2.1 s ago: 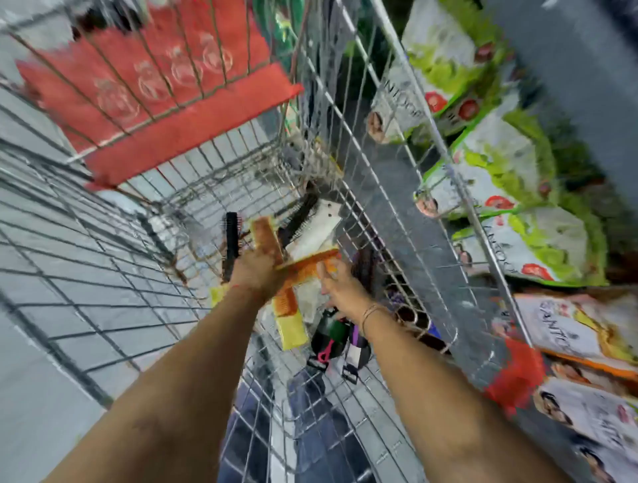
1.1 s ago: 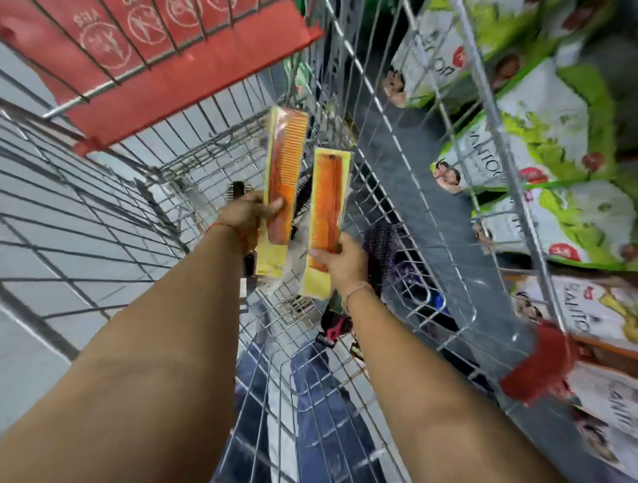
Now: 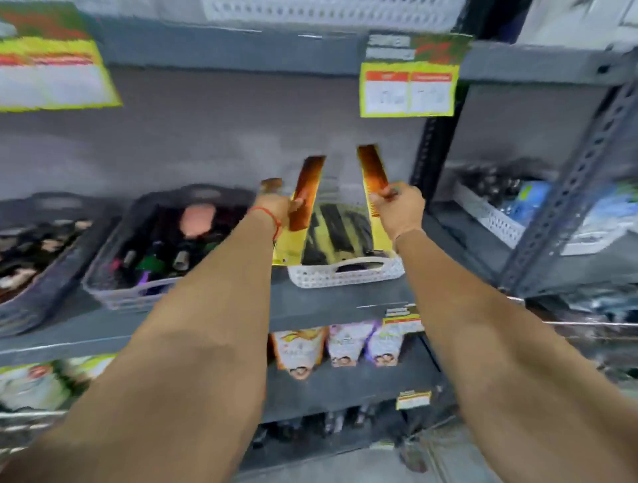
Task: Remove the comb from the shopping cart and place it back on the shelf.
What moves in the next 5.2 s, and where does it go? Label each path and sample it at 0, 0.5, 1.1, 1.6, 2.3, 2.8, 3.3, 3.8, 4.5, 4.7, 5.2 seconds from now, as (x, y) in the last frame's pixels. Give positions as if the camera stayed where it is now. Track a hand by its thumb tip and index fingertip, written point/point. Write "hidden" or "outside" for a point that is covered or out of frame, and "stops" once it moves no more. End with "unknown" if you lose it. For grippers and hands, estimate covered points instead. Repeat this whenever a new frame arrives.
orange comb in yellow packet: (301, 207) (329, 228) hidden hidden hidden hidden hidden hidden hidden hidden (328, 239)
orange comb in yellow packet: (376, 194) (381, 221) (370, 229) hidden hidden hidden hidden hidden hidden hidden hidden
orange comb in yellow packet: outside outside outside outside outside outside outside outside outside outside (299, 204)
orange comb in yellow packet: outside outside outside outside outside outside outside outside outside (50, 265) (378, 202)
left hand: (300, 200)/(289, 196) (317, 230)/(320, 233) (183, 152)/(216, 181) outside outside outside outside outside outside outside (290, 210)/(289, 186)
right hand: (374, 200)/(377, 197) (373, 237)/(376, 228) (267, 179)/(277, 174) outside outside outside outside outside outside (55, 307)/(89, 298) (387, 208)/(388, 209)

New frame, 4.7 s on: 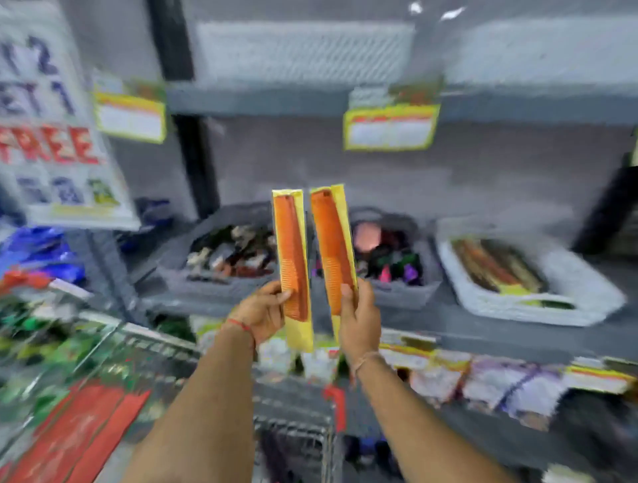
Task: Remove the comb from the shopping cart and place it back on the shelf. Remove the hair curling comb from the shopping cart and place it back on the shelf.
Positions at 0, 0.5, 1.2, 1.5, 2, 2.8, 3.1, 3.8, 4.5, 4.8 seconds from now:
orange comb in yellow packet: (292, 267) (486, 235) (485, 266) stops
orange comb in yellow packet: (335, 254) (580, 245) (540, 262) stops
round brush with blue handle: outside outside outside outside outside outside outside outside outside (173, 442)
round brush with purple handle: (301, 473) (301, 473) (301, 473) (301, 473) (301, 473) (314, 465) (280, 476) (240, 462) (219, 481) (243, 428)
left hand: (297, 303)/(303, 291) (482, 239)/(479, 218) (486, 255)/(476, 249) (329, 306)/(343, 314) (173, 472)/(187, 482) outside outside outside outside (187, 464)/(196, 450)
right hand: (342, 284)/(343, 283) (600, 250)/(598, 251) (542, 244)/(542, 250) (388, 267)/(388, 282) (208, 428)/(217, 442) (272, 458)/(295, 434) (235, 459)/(247, 454) (229, 469)/(233, 442) outside (227, 463)/(229, 456)

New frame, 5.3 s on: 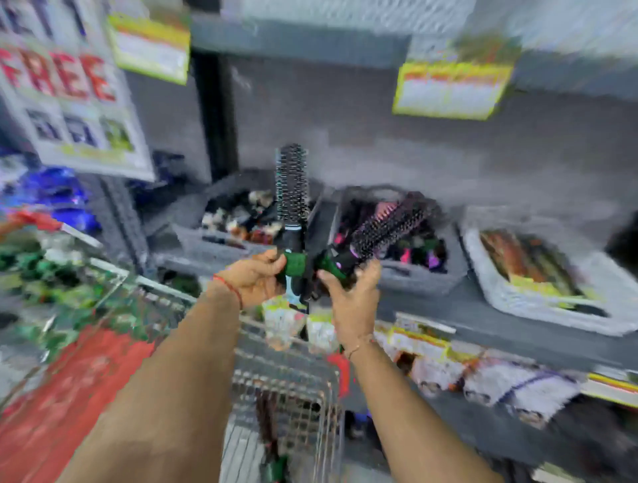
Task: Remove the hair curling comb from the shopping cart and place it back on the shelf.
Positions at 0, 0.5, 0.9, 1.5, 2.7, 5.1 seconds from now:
round brush with blue handle: (292, 225) (375, 219) (374, 237) (357, 241) hidden hidden
round brush with purple handle: (367, 242) (438, 231) (424, 246) (400, 250) hidden hidden
round brush with purple handle: outside outside outside outside (159, 480) (385, 226)
round brush with pink handle: (269, 443) (269, 443) (269, 443) (269, 443) (234, 426) (433, 236)
left hand: (302, 276)/(300, 270) (363, 222)/(349, 223) (365, 246)/(338, 240) (144, 321)/(175, 342) outside (384, 239)/(367, 239)
right hand: (323, 277)/(358, 260) (429, 238)/(434, 244) (436, 253)/(433, 251) (218, 290)/(224, 294) (228, 422)/(238, 409) (431, 244)/(440, 240)

